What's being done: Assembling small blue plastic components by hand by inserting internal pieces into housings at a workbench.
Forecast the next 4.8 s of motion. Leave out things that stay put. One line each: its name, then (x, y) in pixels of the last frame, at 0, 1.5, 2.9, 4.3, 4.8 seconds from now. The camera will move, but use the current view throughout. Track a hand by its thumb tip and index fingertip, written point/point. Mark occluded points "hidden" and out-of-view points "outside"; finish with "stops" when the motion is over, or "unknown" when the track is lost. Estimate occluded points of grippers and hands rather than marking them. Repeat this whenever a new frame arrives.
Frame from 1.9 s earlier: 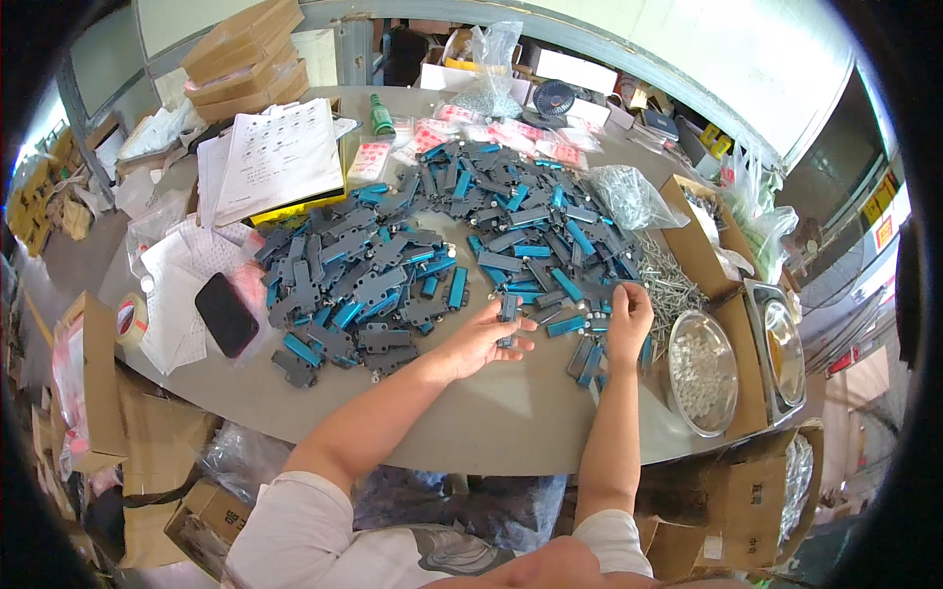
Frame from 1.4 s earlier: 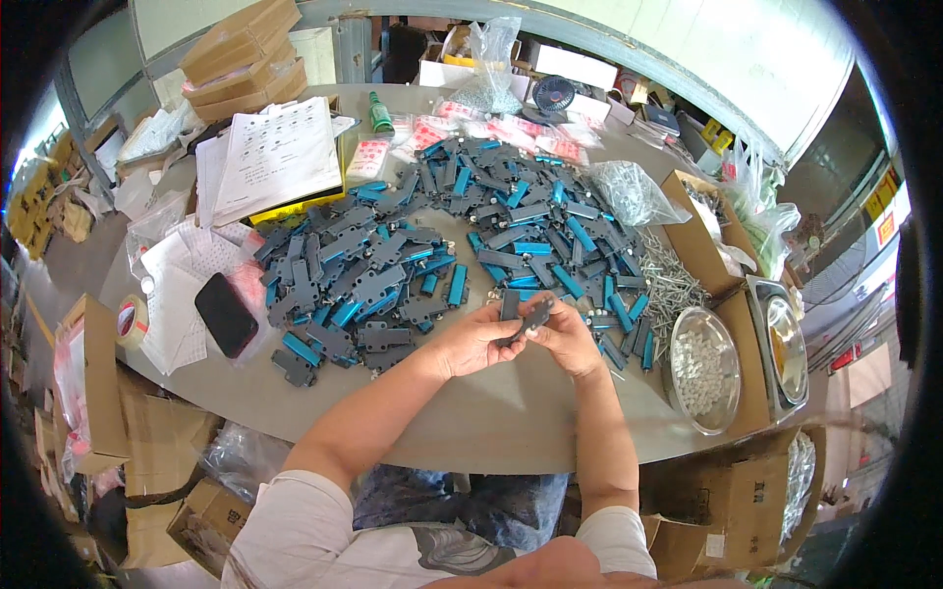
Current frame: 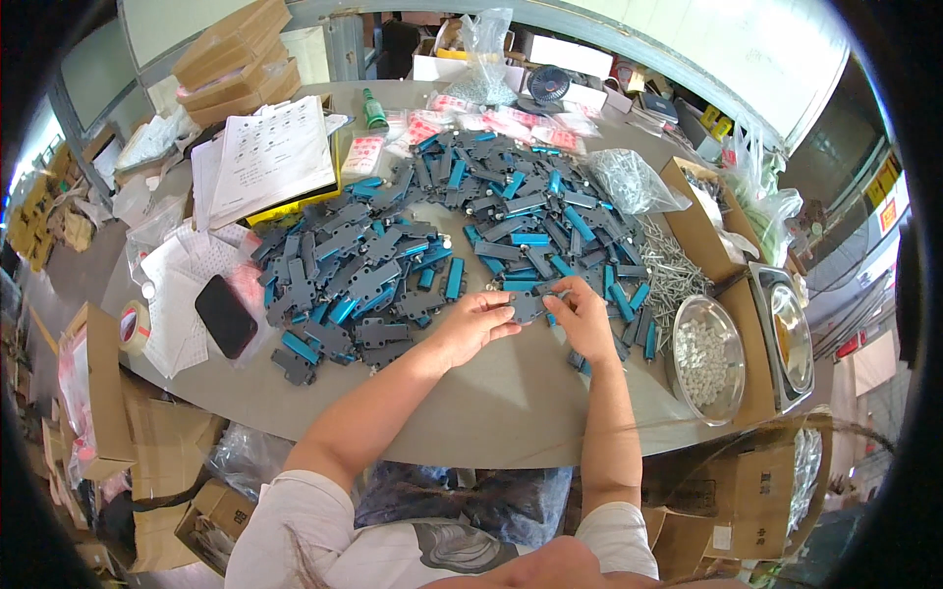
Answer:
gray and blue plastic housing: hidden hidden (515, 320) (507, 304) (507, 293)
left hand: (509, 305)/(522, 298) (507, 309)/(519, 296) (508, 324)/(508, 310) (505, 308)/(517, 281) (508, 315)/(518, 277)
right hand: (547, 303)/(557, 296) (545, 295)/(547, 315) (580, 281)/(585, 262) (530, 299)/(536, 287) (511, 316)/(510, 295)

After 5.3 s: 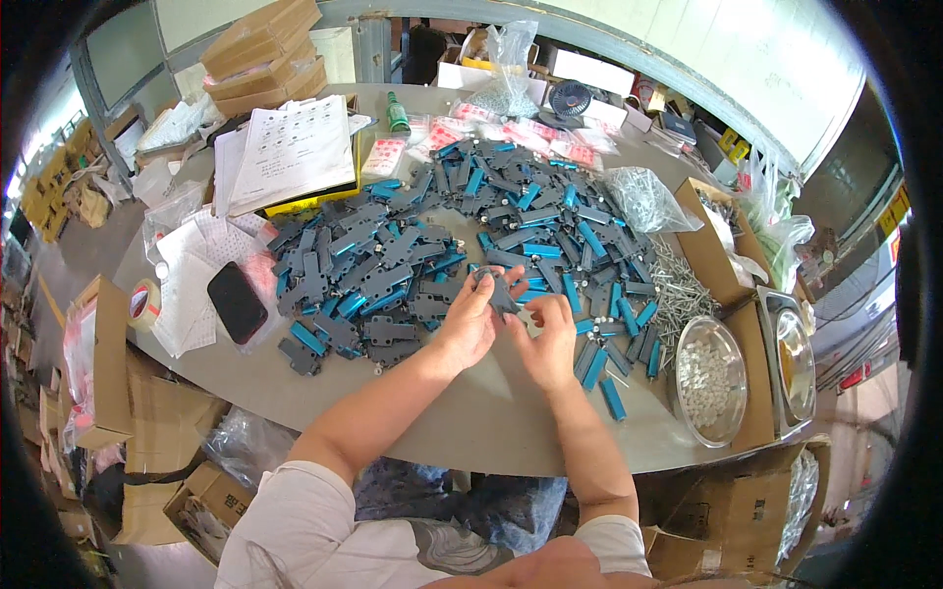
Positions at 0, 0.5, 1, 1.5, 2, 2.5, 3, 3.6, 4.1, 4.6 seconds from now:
gray and blue plastic housing: (497, 292) (501, 295) (501, 292) (504, 288) (503, 287) (444, 250) hidden hidden hidden hidden
gray plastic cover plate: (500, 293) (504, 298) (504, 295) (504, 287) (503, 285) (444, 250) hidden hidden hidden hidden
gray and blue plastic housing: (582, 327) (582, 327) (582, 327) (582, 327) (582, 327) (582, 327) (589, 335) (546, 320) (524, 320) (518, 304)
gray plastic cover plate: hidden hidden hidden hidden hidden hidden hidden (550, 288) (507, 298) (504, 295)
left hand: (487, 277)/(500, 272) (488, 277)/(501, 273) (491, 279)/(505, 274) (514, 296)/(534, 298) (511, 296)/(534, 297) (458, 255)/(477, 265) (561, 343)/(563, 332) (517, 322)/(521, 293) (514, 316)/(515, 292) (502, 296)/(510, 291)
right hand: (512, 320)/(521, 310) (502, 320)/(517, 314) (511, 318)/(506, 326) (517, 316)/(511, 316) (519, 314)/(514, 313) (574, 293)/(578, 297) (592, 309)/(608, 300) (559, 305)/(555, 307) (516, 314)/(507, 318) (516, 312)/(520, 312)

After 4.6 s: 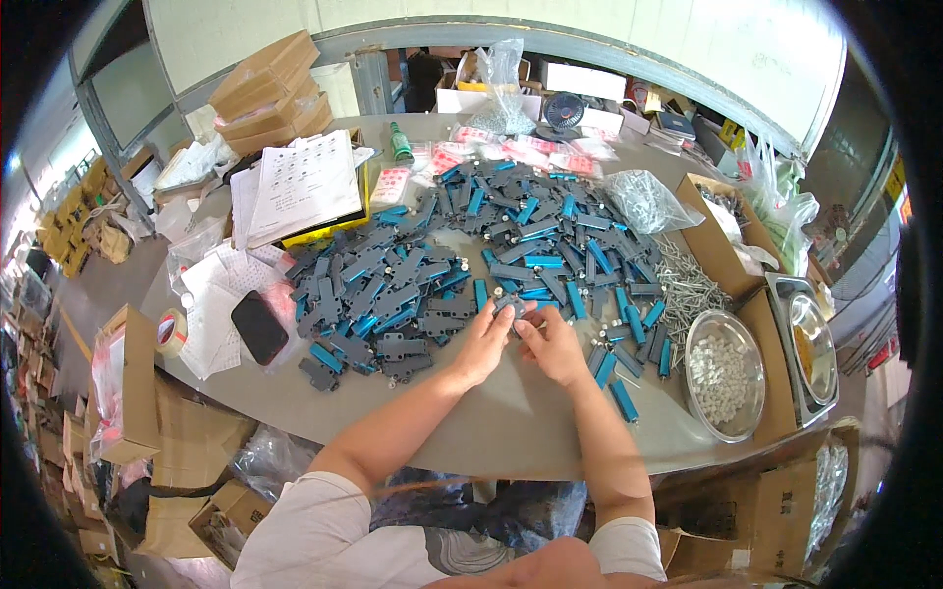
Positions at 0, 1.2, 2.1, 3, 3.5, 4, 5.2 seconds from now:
gray and blue plastic housing: hidden hidden hidden (568, 311) (568, 311) (569, 289) (510, 315)
left hand: (507, 308)/(516, 302) (569, 320)/(572, 305) (522, 323)/(529, 299) (499, 291)/(520, 289) (425, 255)/(427, 251) (565, 309)/(570, 301) (515, 312)/(517, 296)
right hand: (522, 322)/(527, 322) (609, 307)/(615, 301) (536, 315)/(534, 318) (523, 320)/(526, 324) (629, 305)/(634, 304) (635, 305)/(637, 304) (576, 279)/(576, 271)

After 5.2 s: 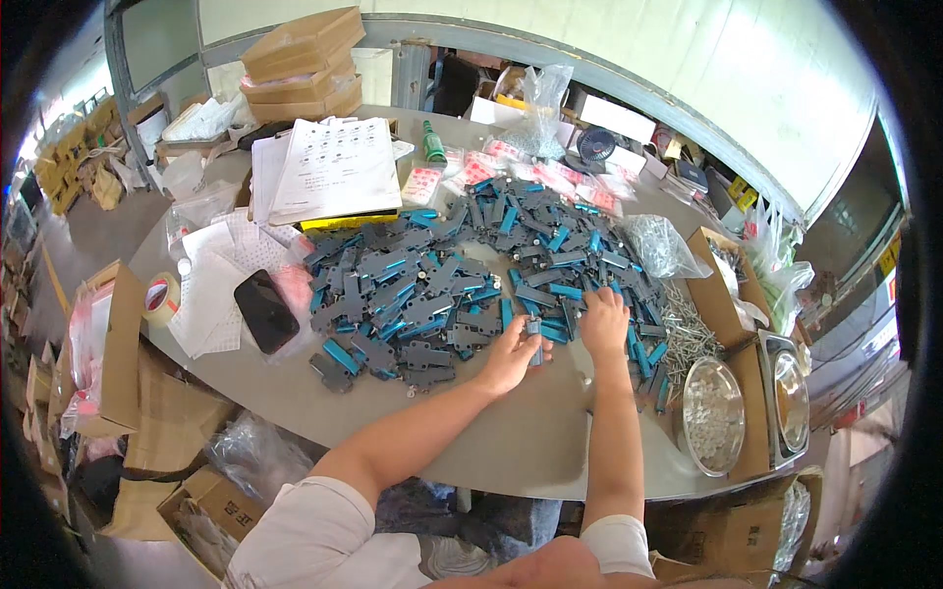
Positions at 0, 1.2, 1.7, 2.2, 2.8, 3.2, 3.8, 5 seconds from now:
left hand: (537, 336)/(539, 321) (536, 339)/(534, 308) (520, 313)/(531, 308) (461, 265)/(468, 257) (522, 333)/(529, 332) (504, 328)/(513, 319) (600, 380)/(602, 367) (558, 338)/(567, 345)
right hand: (592, 311)/(593, 305) (550, 344)/(548, 347) (538, 348)/(541, 360) (566, 348)/(570, 342) (584, 347)/(585, 341) (609, 360)/(617, 345) (612, 356)/(609, 341) (580, 359)/(577, 348)

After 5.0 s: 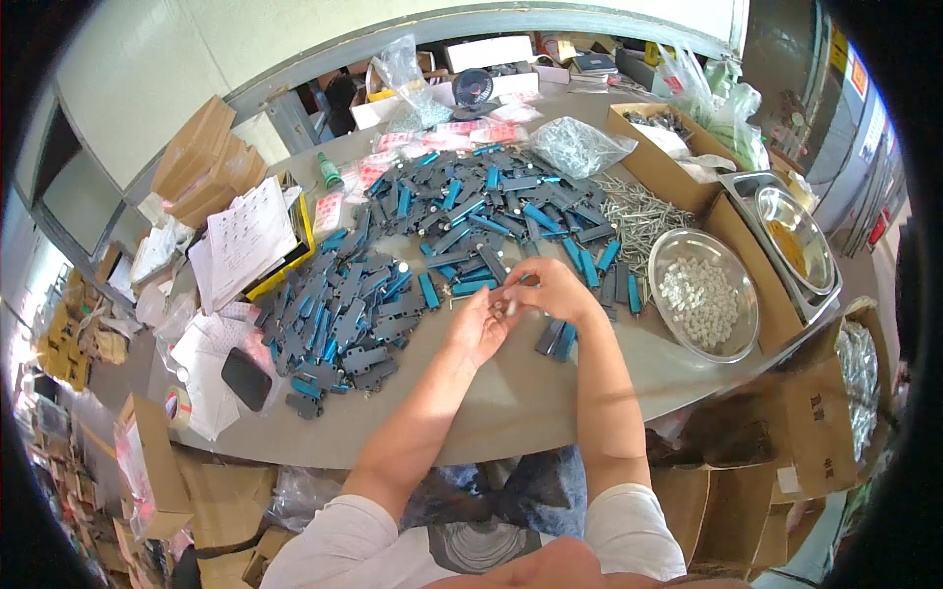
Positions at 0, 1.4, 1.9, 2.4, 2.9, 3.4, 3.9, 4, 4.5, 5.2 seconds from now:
gray and blue plastic housing: hidden hidden hidden hidden hidden hidden hidden hidden (550, 334) (469, 279)
left hand: (492, 286)/(506, 289) (483, 285)/(493, 288) (485, 284)/(497, 283) (486, 284)/(501, 284) (487, 285)/(501, 287) (514, 288)/(506, 272) (556, 330)/(554, 313) (563, 347)/(566, 326) (539, 351)/(535, 336) (462, 291)/(482, 292)
right hand: (515, 298)/(512, 288) (520, 259)/(506, 247) (540, 279)/(535, 266) (531, 293)/(530, 288) (536, 289)/(535, 282) (526, 273)/(494, 278) (724, 247)/(719, 240) (729, 247)/(739, 242) (580, 281)/(583, 273) (453, 271)/(444, 241)

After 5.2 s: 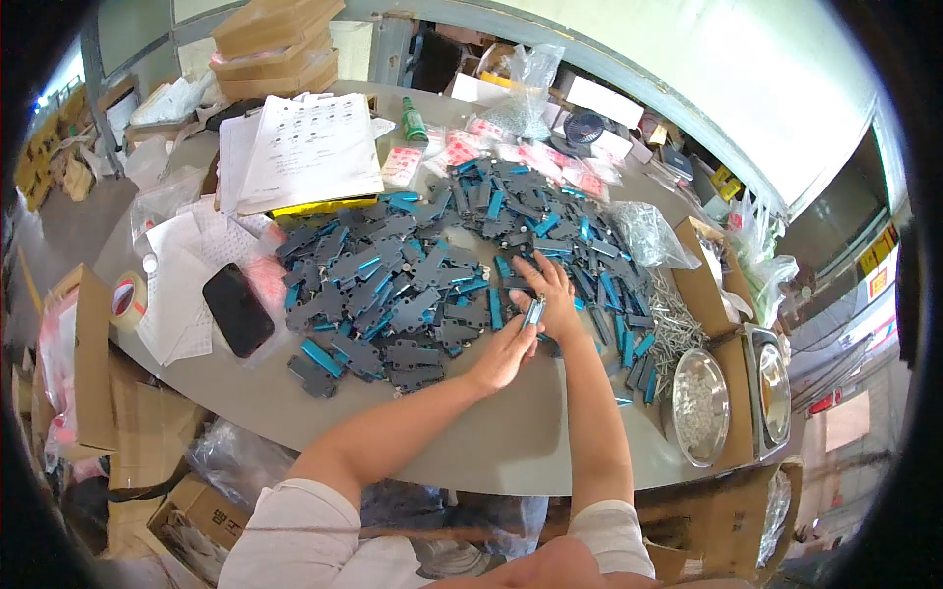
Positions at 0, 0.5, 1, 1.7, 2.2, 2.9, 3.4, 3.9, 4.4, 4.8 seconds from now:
gray and blue plastic housing: (533, 314) (538, 322) (543, 330) (519, 315) (512, 313) (459, 272) hidden hidden hidden hidden
gray plastic cover plate: hidden hidden hidden (524, 315) (514, 311) (459, 271) hidden hidden hidden hidden
gray and blue plastic housing: hidden hidden hidden hidden hidden hidden (499, 302) (512, 311) (519, 318) (521, 322)
gray plastic cover plate: hidden hidden hidden hidden hidden hidden hidden hidden (577, 314) (546, 319)
left hand: (531, 325)/(540, 331) (537, 340)/(532, 329) (542, 343)/(536, 340) (530, 320)/(531, 307) (503, 299)/(524, 301) (532, 320)/(529, 300) (513, 308)/(508, 303) (522, 318)/(516, 304) (529, 325)/(527, 309) (527, 330)/(534, 315)
right hand: (515, 296)/(519, 263) (581, 340)/(579, 322) (572, 299)/(586, 285) (528, 331)/(524, 331) (517, 330)/(521, 339) (582, 355)/(592, 339) (532, 319)/(542, 304) (562, 320)/(577, 321) (585, 322)/(589, 305) (551, 330)/(556, 304)

